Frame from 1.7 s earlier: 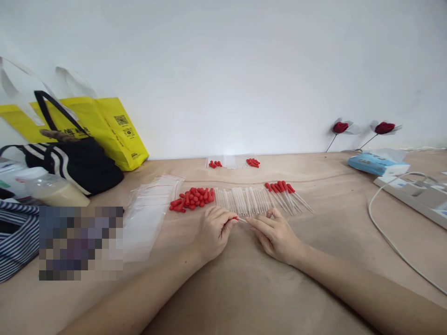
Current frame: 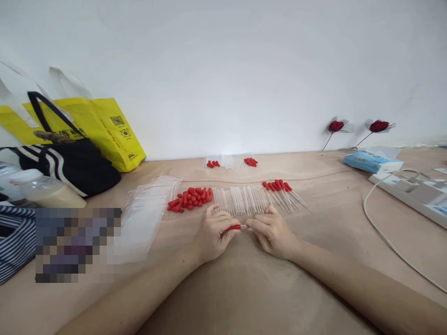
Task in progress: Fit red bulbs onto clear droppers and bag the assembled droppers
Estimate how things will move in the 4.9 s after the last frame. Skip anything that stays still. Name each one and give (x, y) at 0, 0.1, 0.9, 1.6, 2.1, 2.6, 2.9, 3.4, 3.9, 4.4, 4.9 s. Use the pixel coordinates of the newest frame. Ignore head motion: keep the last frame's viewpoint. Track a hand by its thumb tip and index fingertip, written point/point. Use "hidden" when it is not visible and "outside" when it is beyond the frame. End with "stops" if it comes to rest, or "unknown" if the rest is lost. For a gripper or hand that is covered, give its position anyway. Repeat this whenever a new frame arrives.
red rubber bulb: (235, 227) (235, 227) (267, 179) (272, 184) hidden hidden hidden hidden hidden hidden hidden
clear dropper tube: (246, 226) (246, 226) (277, 191) hidden hidden hidden hidden hidden hidden hidden hidden
red rubber bulb: hidden hidden hidden hidden hidden hidden (237, 224) (239, 230) (228, 215) (231, 216) (232, 220)
clear dropper tube: hidden hidden hidden hidden hidden hidden hidden hidden (250, 210) (242, 215) (241, 221)
left hand: (239, 230)/(240, 232) (239, 229)/(240, 231) (226, 216)/(226, 203) (227, 219)/(228, 218) (200, 193)/(198, 193) (196, 192)/(194, 193) (230, 222)/(234, 220) (239, 231)/(244, 230) (228, 217)/(231, 212) (230, 220)/(237, 216) (235, 222)/(237, 221)
right hand: (253, 228)/(246, 229) (253, 227)/(246, 229) (274, 191)/(273, 192) (277, 195)/(278, 198) (269, 198)/(273, 203) (272, 200)/(275, 205) (271, 203)/(274, 204) (273, 198)/(276, 204) (265, 214)/(253, 210) (258, 221)/(245, 216) (253, 226)/(243, 221)

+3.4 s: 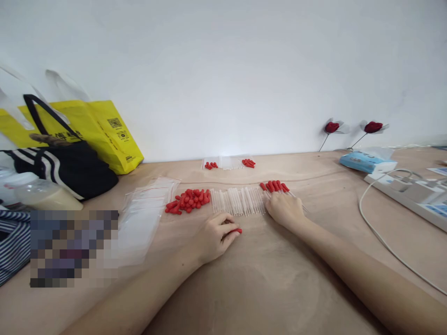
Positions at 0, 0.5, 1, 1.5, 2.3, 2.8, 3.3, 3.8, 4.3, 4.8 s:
red rubber bulb: (237, 231) (226, 216) (229, 217) (230, 221) (232, 223) (234, 226) (231, 219) (268, 185) hidden hidden
clear dropper tube: hidden (248, 211) (241, 216) (239, 222) (241, 222) (242, 226) (241, 219) hidden hidden hidden
left hand: (238, 233)/(242, 231) (226, 219)/(229, 214) (229, 221)/(235, 217) (233, 224)/(235, 223) (234, 226)/(236, 221) (237, 226)/(238, 229) (232, 222)/(232, 216) (227, 217)/(226, 204) (203, 198)/(203, 193) (206, 201)/(209, 197)
right hand: (271, 199)/(274, 205) (263, 215)/(251, 211) (256, 222)/(243, 217) (251, 227)/(241, 223) (247, 224)/(243, 223) (247, 226)/(241, 229) (253, 219)/(246, 216) (268, 195)/(269, 197) (264, 197)/(267, 201) (264, 200)/(267, 207)

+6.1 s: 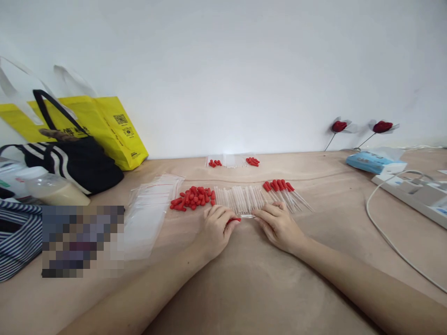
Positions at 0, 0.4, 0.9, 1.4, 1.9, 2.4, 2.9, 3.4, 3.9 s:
red rubber bulb: (236, 219) (233, 217) (234, 217) (237, 224) (238, 224) (239, 226) (239, 226) (237, 222) (273, 183)
clear dropper tube: (249, 216) (247, 216) (242, 219) (245, 223) (245, 222) (247, 224) (247, 224) (246, 222) (280, 193)
left hand: (238, 222)/(238, 223) (236, 219)/(236, 218) (234, 218)/(239, 217) (238, 225)/(242, 227) (240, 227)/(244, 223) (237, 226)/(241, 226) (238, 228)/(242, 230) (237, 225)/(241, 225) (231, 218)/(233, 211)
right hand: (258, 219)/(250, 216) (260, 219)/(250, 215) (254, 225)/(245, 220) (260, 223)/(248, 224) (253, 224)/(247, 223) (256, 223)/(249, 222) (254, 224)/(250, 225) (253, 221)/(250, 222) (277, 191)/(276, 192)

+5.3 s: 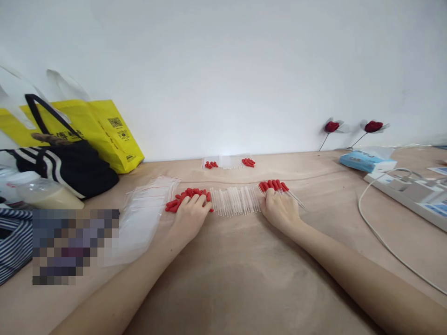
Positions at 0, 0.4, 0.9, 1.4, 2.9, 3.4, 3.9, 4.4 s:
red rubber bulb: hidden (227, 215) (228, 215) (227, 220) (231, 227) (232, 228) (230, 221) (258, 186)
clear dropper tube: hidden (251, 200) (238, 215) (235, 221) (240, 225) (240, 227) (241, 221) (263, 196)
left hand: (200, 209)/(207, 210) (224, 219)/(228, 217) (224, 219)/(232, 214) (228, 221)/(231, 223) (232, 228)/(235, 227) (234, 230)/(234, 232) (230, 224)/(234, 218) (222, 218)/(223, 214)
right hand: (266, 198)/(269, 201) (268, 208)/(254, 201) (251, 221)/(241, 216) (248, 224)/(238, 222) (249, 225)/(241, 226) (248, 227)/(241, 228) (250, 222)/(242, 220) (264, 197)/(261, 196)

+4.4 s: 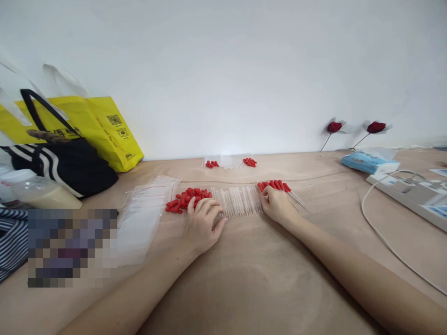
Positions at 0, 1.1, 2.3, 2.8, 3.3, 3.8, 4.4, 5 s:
left hand: (223, 219)/(224, 214) (199, 192)/(202, 193) (233, 231)/(237, 226) (230, 227)/(235, 227) (230, 225)/(235, 223) (233, 233)/(240, 232) (237, 236)/(241, 222) (237, 236)/(239, 239)
right hand: (266, 197)/(263, 197) (259, 196)/(262, 202) (259, 228)/(255, 229) (257, 229)/(245, 226) (254, 230)/(245, 227) (255, 235)/(245, 235) (251, 235)/(244, 234) (250, 236)/(246, 237)

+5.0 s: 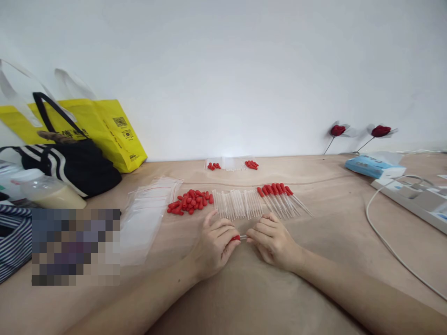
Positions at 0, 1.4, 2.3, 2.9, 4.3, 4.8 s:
red rubber bulb: hidden hidden (221, 205) (235, 236) (232, 223) (232, 229)
clear dropper tube: hidden hidden hidden (259, 208) (243, 224) (241, 230)
left hand: (238, 239)/(240, 241) (198, 201)/(191, 192) (211, 210)/(224, 202) (235, 238)/(239, 230) (232, 226)/(236, 226) (233, 231)/(236, 233)
right hand: (251, 238)/(247, 239) (267, 198)/(268, 201) (262, 203)/(265, 210) (260, 208)/(262, 211) (251, 227)/(251, 231) (251, 232)/(249, 239)

